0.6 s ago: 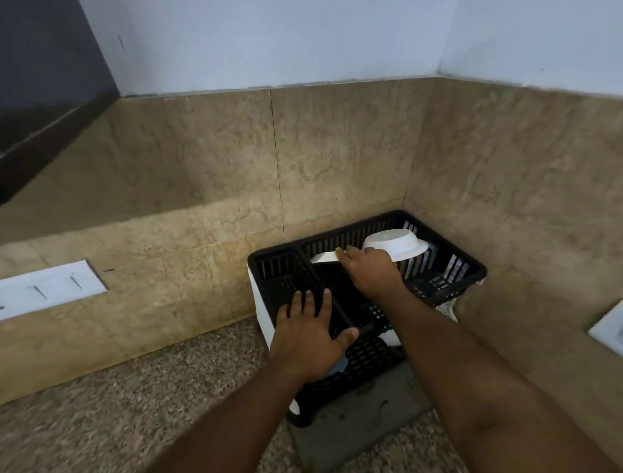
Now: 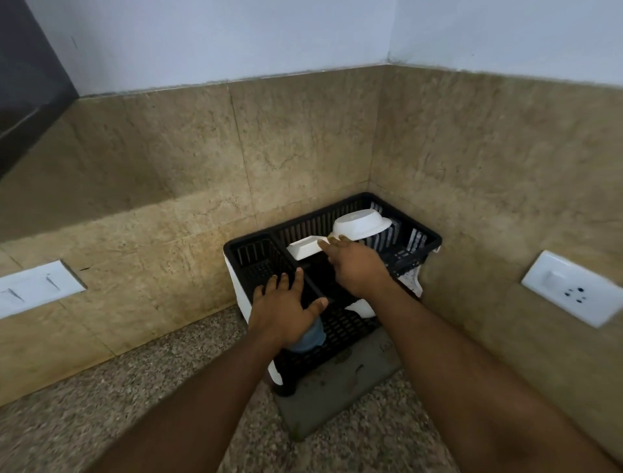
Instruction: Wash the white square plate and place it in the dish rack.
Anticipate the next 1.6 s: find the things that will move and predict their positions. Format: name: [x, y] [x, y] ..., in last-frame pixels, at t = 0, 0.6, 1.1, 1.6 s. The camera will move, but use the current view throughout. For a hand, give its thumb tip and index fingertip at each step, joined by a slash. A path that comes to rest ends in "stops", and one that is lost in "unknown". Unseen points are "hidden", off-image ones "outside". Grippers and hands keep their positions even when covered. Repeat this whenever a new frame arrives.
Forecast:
left hand: [324, 296]/[299, 267] outside unknown
right hand: [337, 262]/[322, 238] outside unknown

